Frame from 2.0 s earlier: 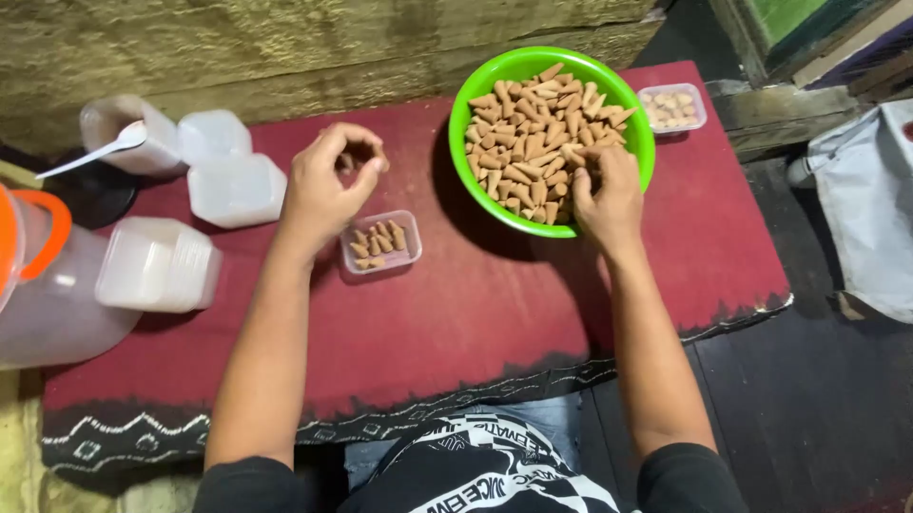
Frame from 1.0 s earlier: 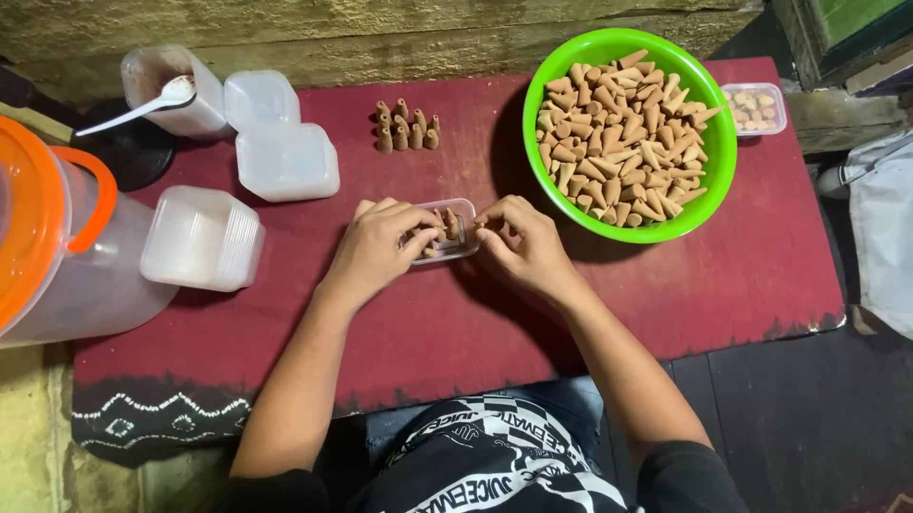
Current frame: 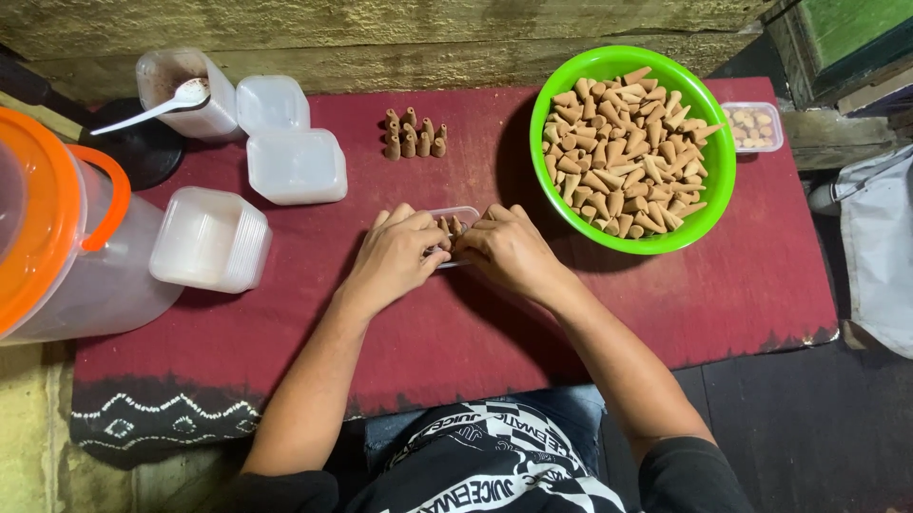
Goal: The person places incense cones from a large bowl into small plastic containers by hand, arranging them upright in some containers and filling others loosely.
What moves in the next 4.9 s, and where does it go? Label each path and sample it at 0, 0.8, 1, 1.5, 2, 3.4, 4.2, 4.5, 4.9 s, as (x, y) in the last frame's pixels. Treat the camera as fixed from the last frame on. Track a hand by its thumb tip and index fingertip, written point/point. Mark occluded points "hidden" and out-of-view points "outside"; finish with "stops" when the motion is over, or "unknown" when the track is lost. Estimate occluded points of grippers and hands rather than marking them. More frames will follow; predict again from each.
left hand: (441, 258)/(439, 253) (440, 255)/(443, 252) (441, 256)/(444, 249) (441, 249)/(442, 246) (436, 246)/(439, 236) (435, 228)/(422, 236) (441, 244)/(441, 239) (436, 239)/(436, 235) (435, 233)/(434, 231)
right hand: (464, 261)/(465, 257) (461, 260)/(465, 252) (460, 259)/(464, 252) (476, 254)/(476, 249) (461, 260)/(468, 253) (492, 239)/(495, 240) (462, 254)/(479, 257) (460, 255)/(470, 254) (460, 252)/(475, 245)

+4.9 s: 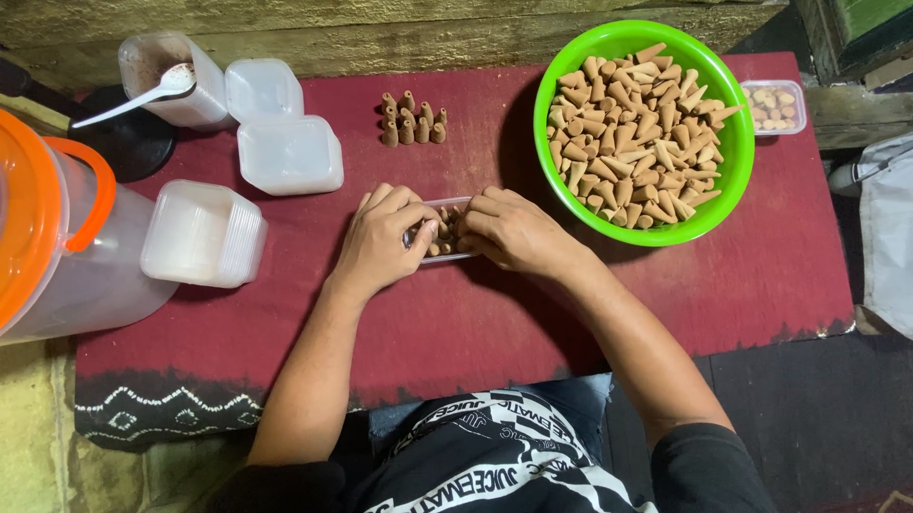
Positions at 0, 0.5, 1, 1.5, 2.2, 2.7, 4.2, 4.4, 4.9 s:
tan incense cone: hidden hidden hidden hidden hidden (600, 120) (439, 164) (426, 160) (417, 157)
left hand: (433, 225)/(433, 223) (432, 223)/(430, 223) (431, 223)/(430, 221) (387, 207)/(414, 199) (622, 162)/(630, 129) (616, 131)/(611, 127) (429, 169)/(418, 161) (412, 161)/(430, 137) (419, 169)/(409, 142)
right hand: (459, 244)/(475, 237) (461, 245)/(472, 238) (464, 247)/(473, 241) (510, 239)/(506, 240) (692, 189)/(689, 172) (692, 153)/(685, 147) (653, 152)/(658, 134) (655, 152)/(656, 135) (664, 150)/(665, 135)

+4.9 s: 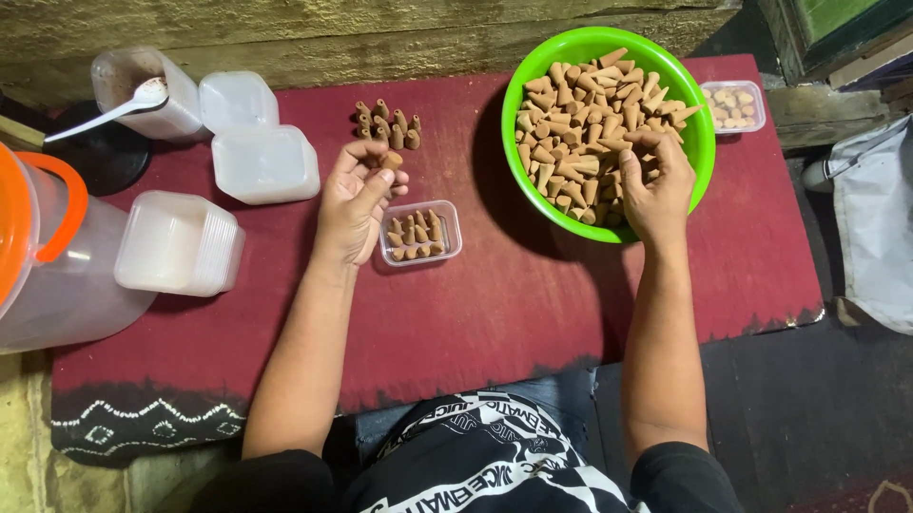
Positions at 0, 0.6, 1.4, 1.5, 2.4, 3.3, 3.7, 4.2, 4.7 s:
tan incense cone: (389, 161) (428, 198) hidden hidden hidden hidden hidden hidden hidden
tan incense cone: (613, 144) (616, 145) (617, 147) (616, 147) (617, 147) (631, 142) (442, 217) hidden hidden
left hand: (392, 172)/(381, 146) (435, 211)/(438, 190) (446, 220)/(443, 216) (446, 220)/(442, 215) (442, 221)/(438, 218) (432, 212)/(432, 211) (419, 221)/(427, 214) stops
right hand: (627, 148)/(627, 133) (629, 149)/(629, 133) (627, 151)/(626, 136) (627, 152)/(626, 137) (626, 152)/(625, 136) (644, 147)/(645, 130) (459, 233)/(450, 217) (453, 236)/(452, 229) (459, 237)/(460, 227)

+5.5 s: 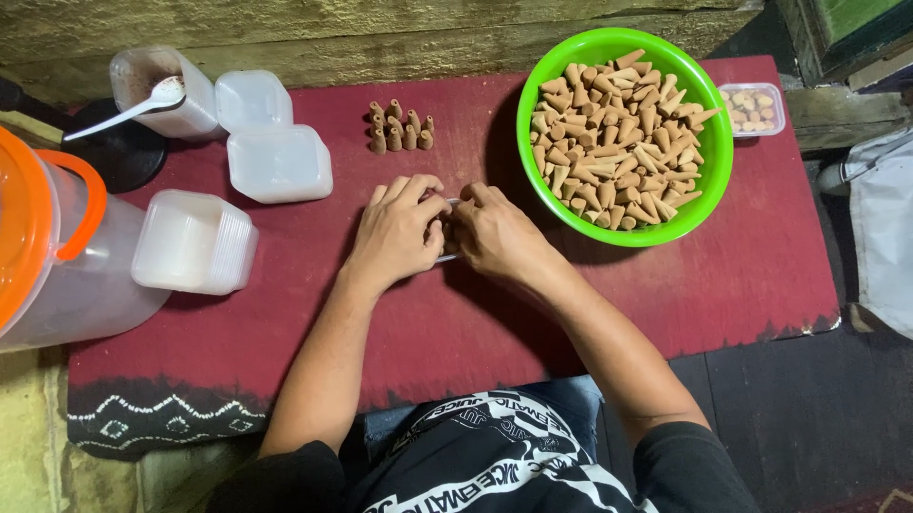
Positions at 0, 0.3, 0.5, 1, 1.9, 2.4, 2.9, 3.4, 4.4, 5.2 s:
left hand: (435, 226)/(441, 216) (437, 238)/(443, 220) (445, 254)/(452, 225) (460, 275)/(458, 227) (456, 260)/(457, 224) (460, 262)/(464, 222) (456, 269)/(449, 234) (460, 262)/(465, 232) (458, 259)/(464, 229) (462, 260)/(473, 220)
right hand: (467, 240)/(463, 226) (471, 245)/(465, 229) (473, 242)/(465, 234) (469, 242)/(468, 238) (471, 249)/(471, 246) (476, 245)/(471, 243) (475, 250)/(463, 241) (476, 245)/(474, 239) stops

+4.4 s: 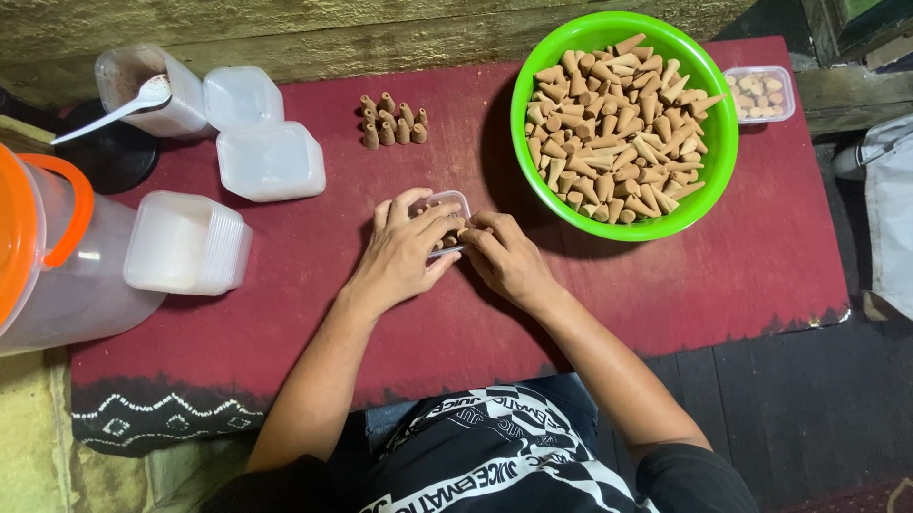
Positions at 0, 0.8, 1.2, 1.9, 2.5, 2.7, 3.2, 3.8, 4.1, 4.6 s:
left hand: (452, 257)/(457, 226) (456, 257)/(466, 217) (460, 258)/(455, 212) (467, 260)/(454, 218) (453, 234)/(456, 218) (453, 231)/(456, 215) (451, 231)/(453, 218) (451, 230)/(453, 219) (451, 230)/(453, 220) (449, 242)/(451, 236)

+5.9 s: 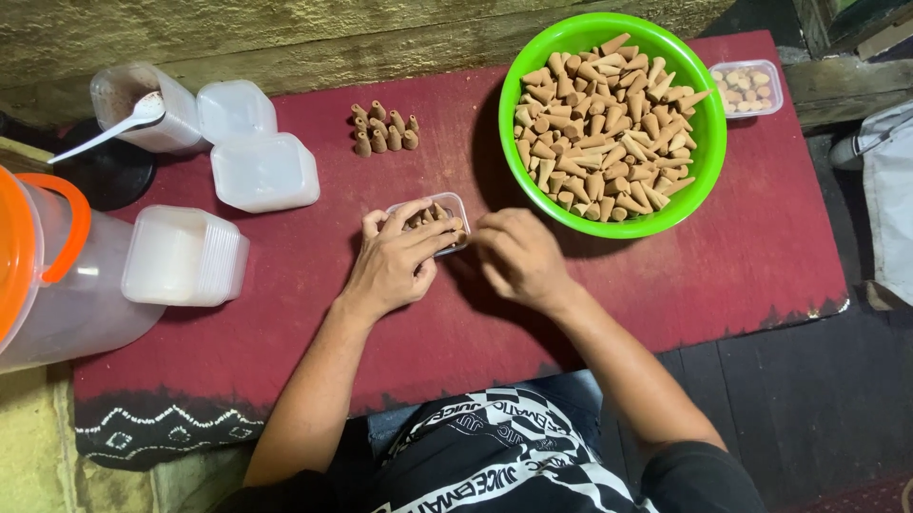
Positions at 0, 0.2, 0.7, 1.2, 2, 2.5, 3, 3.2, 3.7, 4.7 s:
right hand: (475, 253)/(472, 238) (543, 185)/(538, 173) (560, 130)/(568, 138) (560, 134)/(559, 132) (474, 206)/(464, 205) (469, 212)/(452, 197) (457, 209)/(445, 202) (461, 213)/(455, 213) (465, 212)/(449, 207) (477, 217)/(456, 210)

